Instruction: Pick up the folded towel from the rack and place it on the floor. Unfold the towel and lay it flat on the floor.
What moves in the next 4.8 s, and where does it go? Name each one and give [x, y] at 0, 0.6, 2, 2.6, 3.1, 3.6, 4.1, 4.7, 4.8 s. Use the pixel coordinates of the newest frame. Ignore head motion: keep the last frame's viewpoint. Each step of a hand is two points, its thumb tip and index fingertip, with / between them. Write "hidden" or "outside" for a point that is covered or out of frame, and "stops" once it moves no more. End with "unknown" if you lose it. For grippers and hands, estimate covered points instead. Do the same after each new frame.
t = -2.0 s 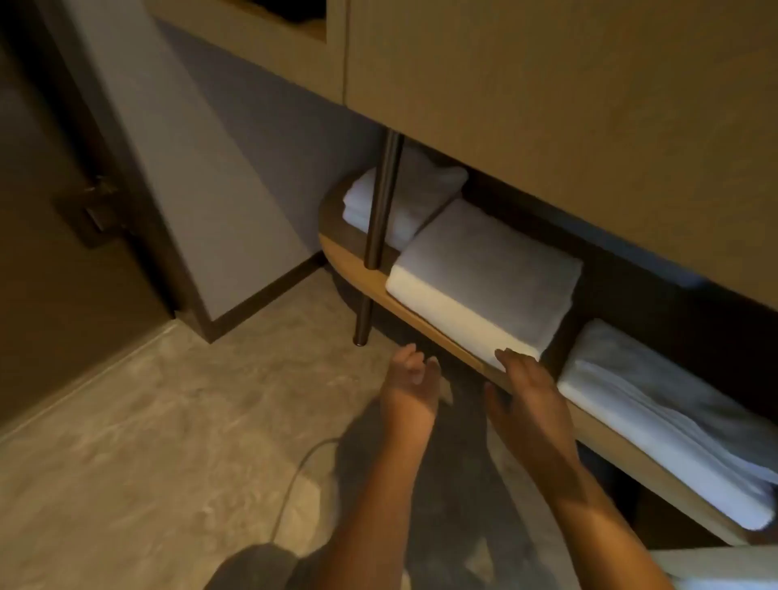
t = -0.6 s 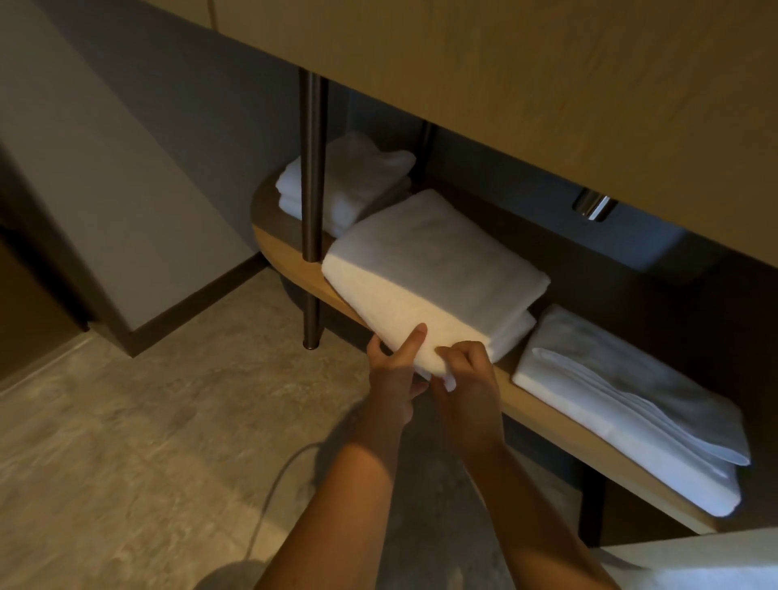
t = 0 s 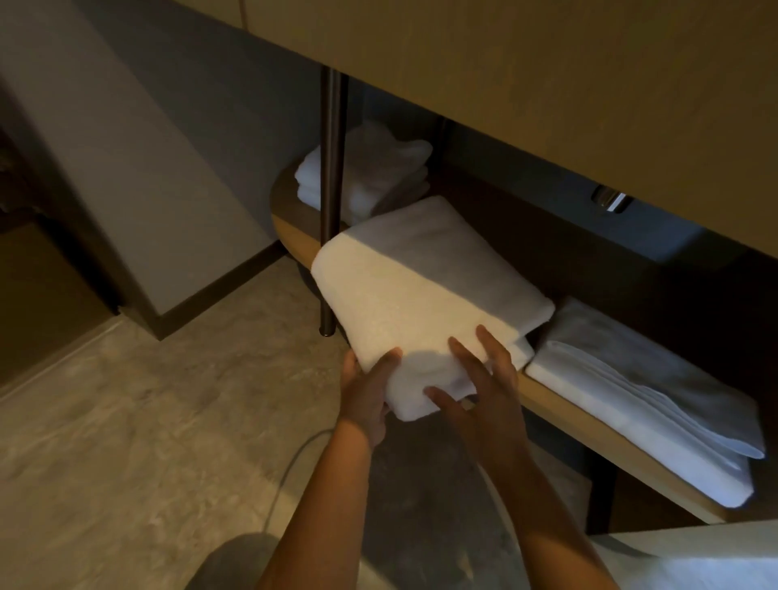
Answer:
large white bath towel: [425, 304] [386, 326] outside outside outside outside outside outside outside
left hand: [399, 352]/[378, 340] [354, 378]/[322, 348] outside outside outside outside outside outside outside
right hand: [424, 387]/[448, 341] [426, 371]/[479, 335] outside/[123, 573] outside/[158, 579] outside/[111, 586] outside outside outside outside

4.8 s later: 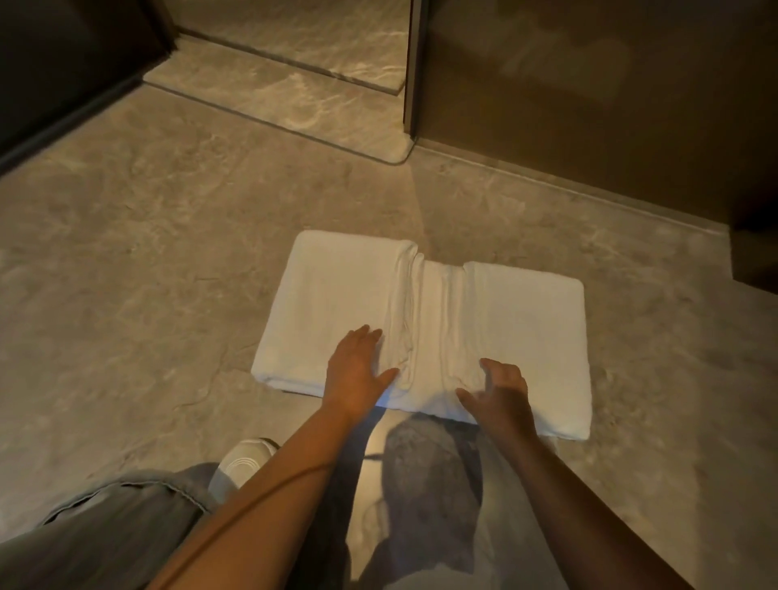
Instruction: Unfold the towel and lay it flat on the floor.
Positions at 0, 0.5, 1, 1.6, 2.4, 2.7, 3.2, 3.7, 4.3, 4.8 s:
large white bath towel: [428, 335] [428, 335] [436, 336] [472, 349] [484, 347] [484, 347] [441, 332] [397, 316] [424, 335] [424, 335]
left hand: [396, 364]/[375, 324] [397, 380]/[377, 338] [399, 382]/[376, 339] [404, 386]/[382, 353] [414, 393]/[385, 360] [393, 371]/[376, 359] [293, 324]/[285, 305] [118, 298]/[83, 283] [365, 380]/[341, 337] [349, 366]/[332, 316]
right hand: [450, 382]/[480, 358] [441, 389]/[475, 357] [496, 376]/[507, 363] [698, 407]/[701, 395] [633, 389]/[661, 368] [508, 379]/[518, 349] [370, 360]/[374, 321] [345, 342]/[350, 306] [449, 366]/[470, 325] [435, 385]/[464, 343]

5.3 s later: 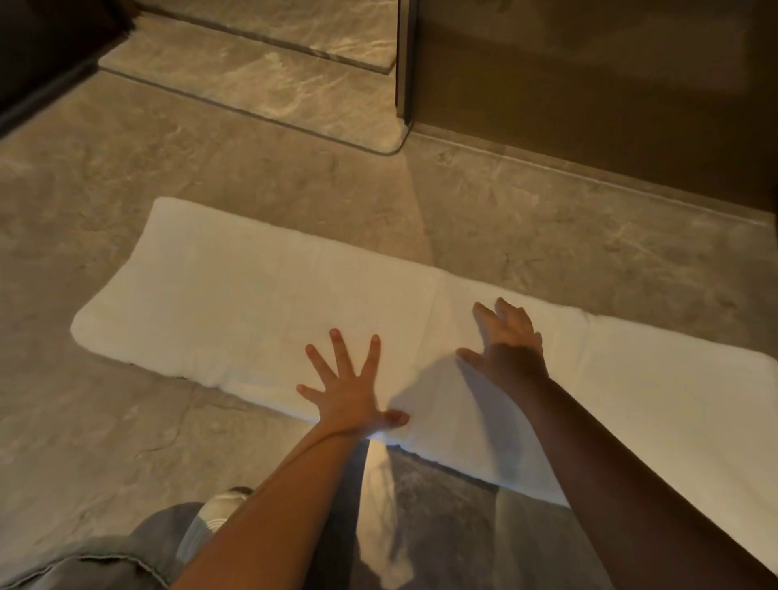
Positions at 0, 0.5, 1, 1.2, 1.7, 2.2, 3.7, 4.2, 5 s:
large white bath towel: [425, 359] [425, 359] [427, 358] [427, 360] [433, 373] [438, 403] [368, 486] [375, 480] [395, 505]
left hand: [408, 418]/[372, 336] [410, 419]/[370, 334] [409, 417]/[369, 332] [410, 415]/[369, 331] [399, 363]/[396, 309] [379, 388]/[369, 372] outside outside outside
right hand: [459, 346]/[479, 302] [448, 325]/[468, 274] [454, 321]/[467, 276] [464, 323]/[453, 289] [452, 365]/[432, 334] [474, 431]/[472, 409] outside outside outside

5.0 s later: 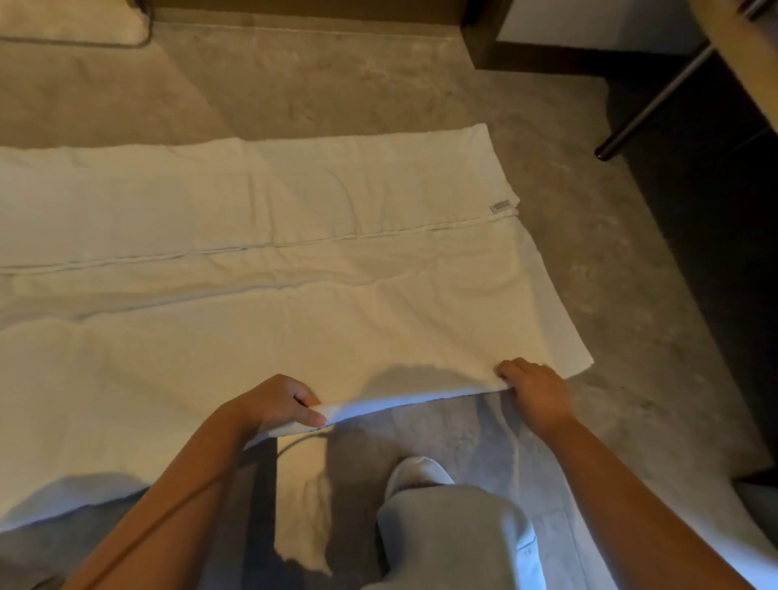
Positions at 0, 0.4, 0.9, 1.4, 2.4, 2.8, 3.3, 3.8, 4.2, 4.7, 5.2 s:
large white bath towel: [274, 298] [272, 301] [272, 301] [272, 301] [249, 259] [224, 230] [196, 186] [200, 112] [187, 33] [200, 94] [200, 94]
left hand: [322, 422]/[317, 418] [299, 378]/[302, 379] [253, 310]/[187, 279] [266, 292]/[160, 273] [222, 264]/[154, 268] [111, 187]/[82, 172] [64, 103]/[73, 105] [80, 52]/[82, 57] outside [201, 121]/[165, 103] [225, 157]/[172, 117]
right hand: [509, 384]/[499, 372] [429, 360]/[415, 339] [304, 280]/[292, 253] [298, 239]/[287, 227] [285, 187]/[278, 180] [289, 157]/[280, 147] [314, 136]/[313, 142] [306, 57]/[310, 67] outside/[294, 0] [263, 74]/[261, 63] [282, 83]/[285, 61]

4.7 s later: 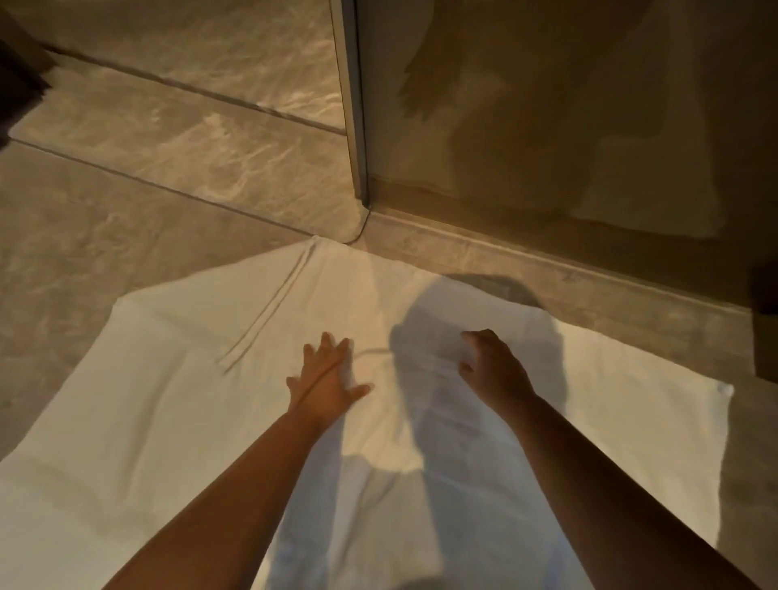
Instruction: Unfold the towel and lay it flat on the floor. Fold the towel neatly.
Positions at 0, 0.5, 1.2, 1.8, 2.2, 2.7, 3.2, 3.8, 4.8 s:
large white bath towel: [371, 426] [371, 426] [371, 426] [378, 434] [315, 492] outside outside outside hidden
left hand: [371, 385]/[345, 336] [380, 417]/[346, 347] [380, 418]/[346, 347] [374, 410]/[346, 350] [403, 473]/[398, 416] outside outside outside unknown
right hand: [461, 359]/[464, 329] [477, 343]/[491, 309] [483, 343]/[505, 299] [510, 380]/[511, 373] [454, 466]/[452, 459] outside outside outside unknown

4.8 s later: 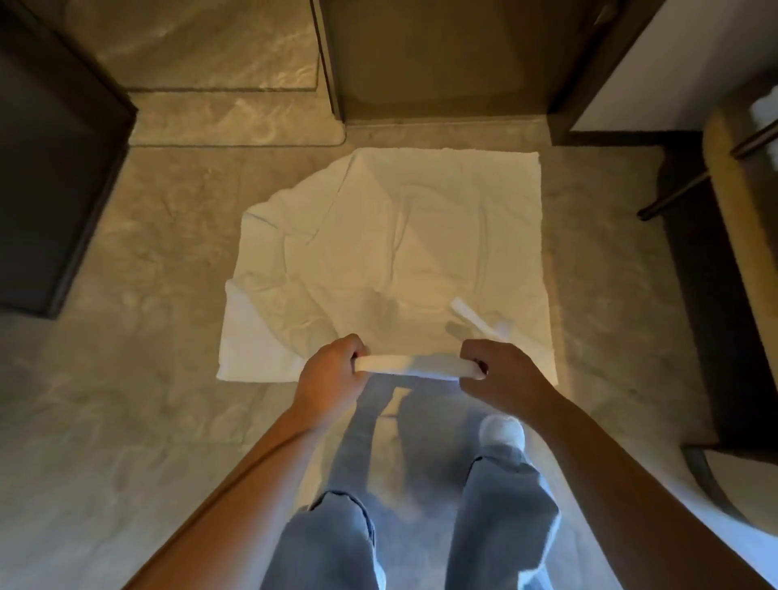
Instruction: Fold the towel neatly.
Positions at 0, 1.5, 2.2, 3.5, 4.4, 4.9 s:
large white bath towel: [389, 274] [137, 415] [95, 419] outside outside outside
left hand: [368, 362]/[360, 366] outside outside outside outside outside
right hand: [468, 377]/[471, 376] outside outside outside outside outside

